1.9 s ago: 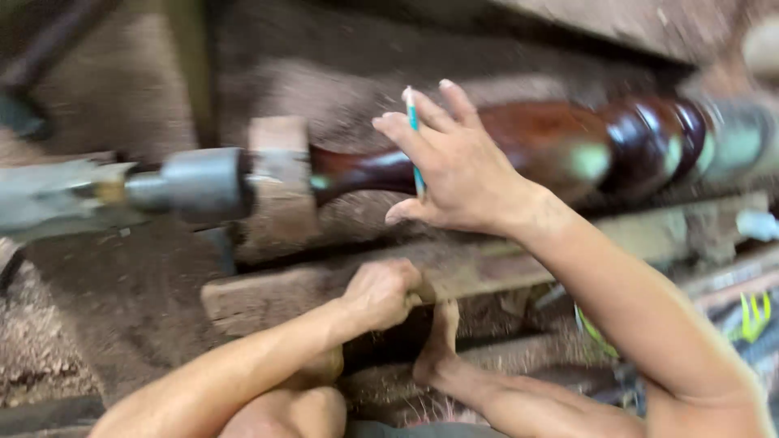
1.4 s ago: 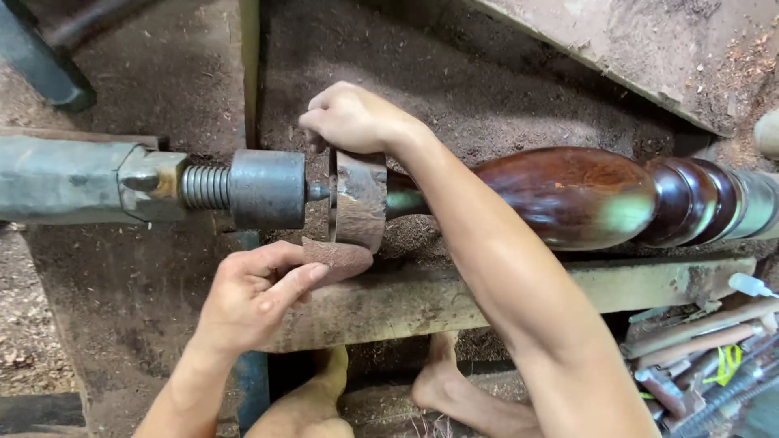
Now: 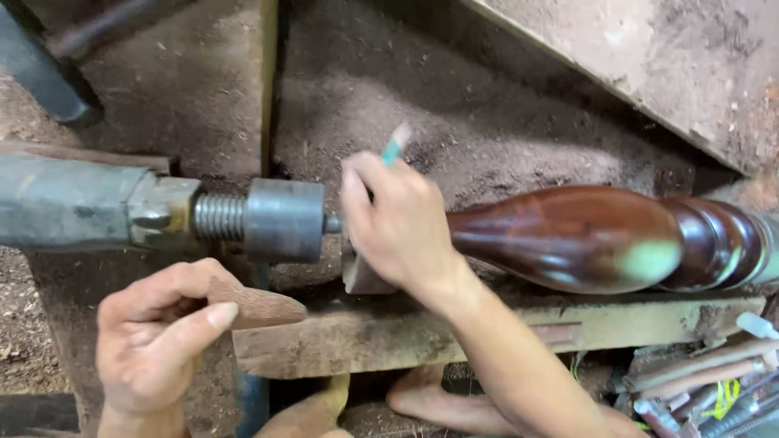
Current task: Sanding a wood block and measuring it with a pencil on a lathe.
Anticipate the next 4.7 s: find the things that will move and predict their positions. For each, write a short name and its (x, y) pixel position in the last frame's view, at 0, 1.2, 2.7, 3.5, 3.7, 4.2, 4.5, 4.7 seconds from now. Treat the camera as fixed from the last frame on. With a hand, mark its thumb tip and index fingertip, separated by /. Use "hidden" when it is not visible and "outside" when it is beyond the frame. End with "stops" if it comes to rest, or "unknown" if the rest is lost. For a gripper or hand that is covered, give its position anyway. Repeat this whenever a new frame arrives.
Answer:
teal pencil: (391, 151) (442, 211) (445, 246) (447, 240) (447, 244) stops
reddish-brown sandpaper piece: (258, 307) (349, 267) (375, 258) stops
turned glossy wooden piece with unfinished round end block: (554, 238) (538, 235) stops
left hand: (223, 309)/(233, 300) (322, 255)/(325, 240) (356, 250)/(349, 247) (351, 251)/(343, 252) (352, 249)/(345, 250) (357, 255)/(344, 252) (361, 256)/(344, 244) (363, 259)/(342, 247)
right hand: (355, 164)/(351, 176) (391, 256)/(392, 228) (403, 258)/(404, 257) (408, 255)/(405, 247) (406, 259)/(404, 252) stops

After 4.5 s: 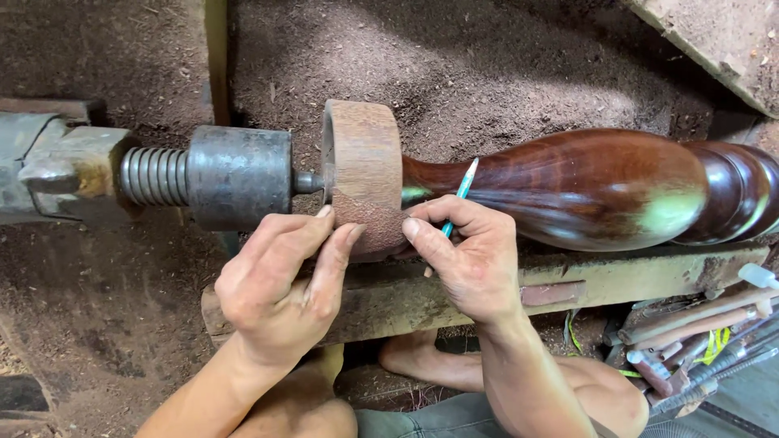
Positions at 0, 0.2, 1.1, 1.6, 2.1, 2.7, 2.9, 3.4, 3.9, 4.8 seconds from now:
teal pencil: (455, 209) (453, 209) (468, 206) (424, 222) (433, 219) (427, 222) (428, 217) (558, 271) (411, 226) (437, 234)
reddish-brown sandpaper piece: (369, 225) (366, 223) (359, 225) (353, 223) (362, 223) (362, 226) (355, 224) (349, 237) (340, 235) (347, 228)
left hand: (352, 225)/(328, 212) (354, 229)/(326, 215) (346, 230)/(335, 205) (334, 232)/(296, 187) (332, 225)/(328, 225) (352, 249)/(338, 224) (349, 247)/(335, 223) (343, 250)/(325, 225) (345, 258)/(326, 231) (346, 250)/(325, 223)
right hand: (410, 225)/(407, 220) (407, 225)/(405, 220) (408, 237)/(437, 178) (384, 235)/(391, 229) (389, 233)/(399, 230) (388, 231)/(399, 230) (393, 233)/(405, 227) (517, 268)/(508, 234) (353, 207)/(381, 215) (376, 213)/(402, 221)

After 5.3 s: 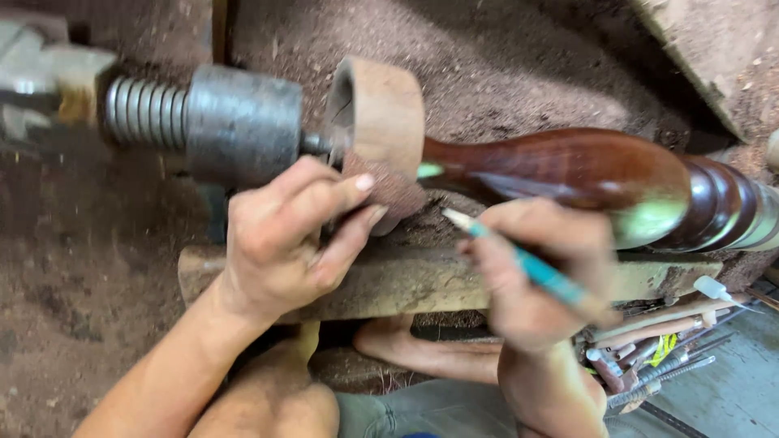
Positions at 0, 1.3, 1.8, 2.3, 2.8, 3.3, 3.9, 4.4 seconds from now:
teal pencil: (531, 265) (443, 266) (414, 284) (493, 251) (337, 26) (411, 89) (633, 303) (618, 280)
reddish-brown sandpaper piece: (387, 190) (379, 176) (380, 177) (378, 178) (383, 188) (329, 211) (428, 214) (547, 218)
turned glossy wooden piece with unfinished round end block: (570, 176) (570, 176) (570, 176) (570, 176) (589, 188) (592, 194) (601, 189) (601, 189)
left hand: (376, 206)/(366, 180) (372, 193)/(354, 176) (370, 196)/(355, 178) (368, 195)/(352, 179) (369, 203)/(356, 183) (320, 244)/(336, 223) (442, 282)/(469, 235) (466, 238)/(455, 195)
right hand: (478, 236)/(501, 231) (408, 228)/(431, 239) (378, 254)/(400, 257) (464, 222)/(484, 228) (297, 43)/(309, 49) (343, 90)/(350, 57) (506, 286)/(612, 270) (487, 253)/(573, 259)

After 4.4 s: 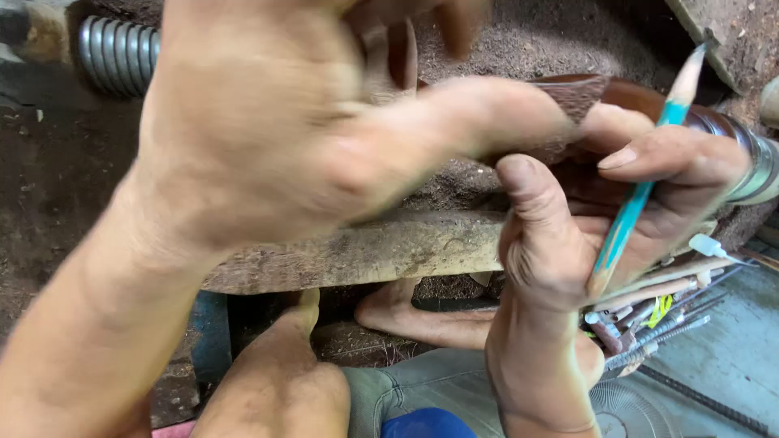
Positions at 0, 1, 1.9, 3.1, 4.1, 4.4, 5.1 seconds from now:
teal pencil: (645, 180) (493, 114) (487, 105) (486, 122) (430, 231) (405, 218) (381, 220)
reddish-brown sandpaper piece: (566, 109) (397, 99) (386, 97) (397, 106) (387, 110) (377, 106) (373, 103)
left hand: (477, 135)/(463, 82) (346, 85)/(344, 81) (349, 79)/(340, 87) (372, 94)/(330, 98) (366, 89)/(326, 38) (356, 91)/(324, 44) (351, 89)/(326, 43)
right hand: (496, 170)/(592, 167) (410, 109)/(470, 101) (399, 109)/(469, 96) (404, 119)/(467, 108) (409, 203)/(424, 188) (374, 184)/(393, 186) (351, 178)/(365, 179)

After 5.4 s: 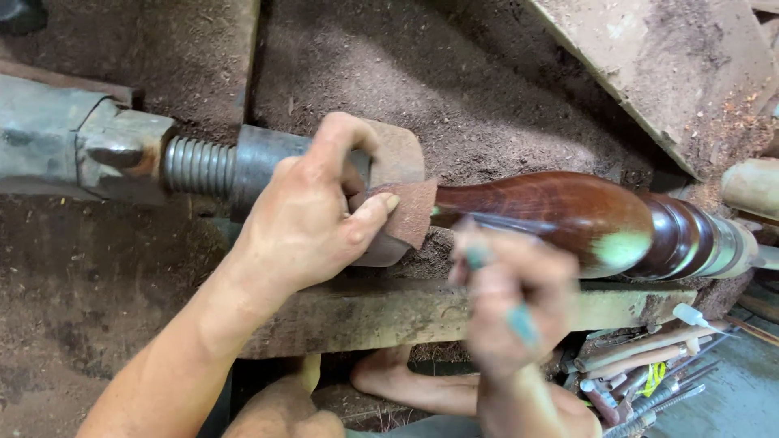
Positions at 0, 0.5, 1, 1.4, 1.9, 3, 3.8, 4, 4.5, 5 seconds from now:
teal pencil: (502, 296) (410, 148) (598, 188) (478, 227) (480, 222) (432, 226) (442, 224) (453, 222) (474, 218) (525, 158)
reddish-brown sandpaper piece: (407, 211) (401, 217) (401, 238) (395, 231) (393, 233) (377, 240) (381, 238) (384, 235) (390, 233) (343, 232)
turned glossy wooden piece with unfinished round end block: (550, 214) (562, 226) (562, 214) stops
left hand: (387, 196)/(367, 151) (387, 209)/(371, 208) (380, 240)/(372, 212) (378, 227)/(372, 205) (376, 228)/(371, 204) (367, 231)/(361, 207) (372, 231)/(363, 209) (373, 230)/(362, 209) (372, 228)/(365, 208) (342, 229)/(341, 215)
right hand: (477, 267)/(486, 239) (369, 149)/(352, 137) (554, 151)/(518, 134) (422, 231)/(457, 221) (420, 227)/(463, 216) (387, 219)/(409, 218) (403, 213)/(422, 222) (405, 218)/(429, 220) (427, 209)/(451, 216) (441, 173)/(437, 166)

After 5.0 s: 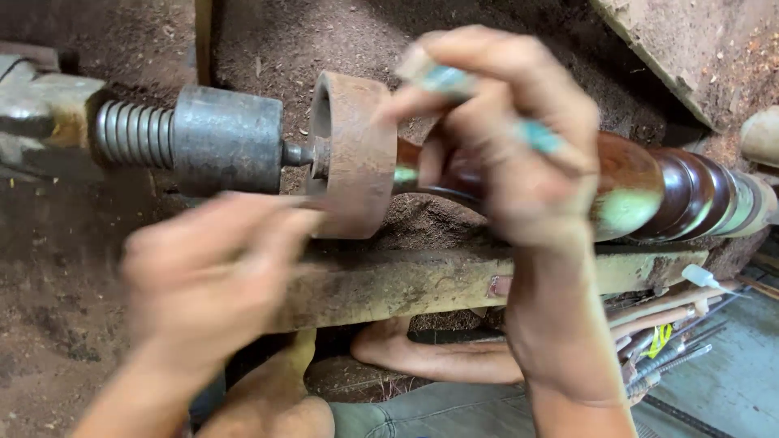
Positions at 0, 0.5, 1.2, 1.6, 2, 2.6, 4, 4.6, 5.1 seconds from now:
teal pencil: (499, 112) (548, 112) (358, 80) (482, 151) (471, 158) (468, 163) (440, 260) (491, 242) (343, 62)
reddish-brown sandpaper piece: (298, 213) (334, 87) (266, 193) (366, 152) (363, 163) (362, 168) (360, 176) (358, 177) (362, 187)
turned glossy wooden piece with unfinished round end block: (609, 186) (609, 186) (577, 181) (562, 179) (562, 179) (562, 179) (562, 179) (562, 179) (576, 199)
left hand: (297, 210)/(295, 193) (245, 117)/(258, 71) (271, 197)/(273, 179) (356, 166)/(333, 167) (355, 179)/(335, 184) (344, 179)/(330, 184) (352, 182)/(319, 193) (350, 184)/(318, 195) (354, 195)/(330, 177)
right hand: (394, 137)/(393, 128) (407, 108)/(449, 45) (324, 85)/(325, 69) (403, 167)/(453, 140) (393, 173)/(447, 142) (389, 177)/(444, 152) (411, 240)/(426, 239) (473, 214)/(487, 222) (299, 49)/(288, 50)

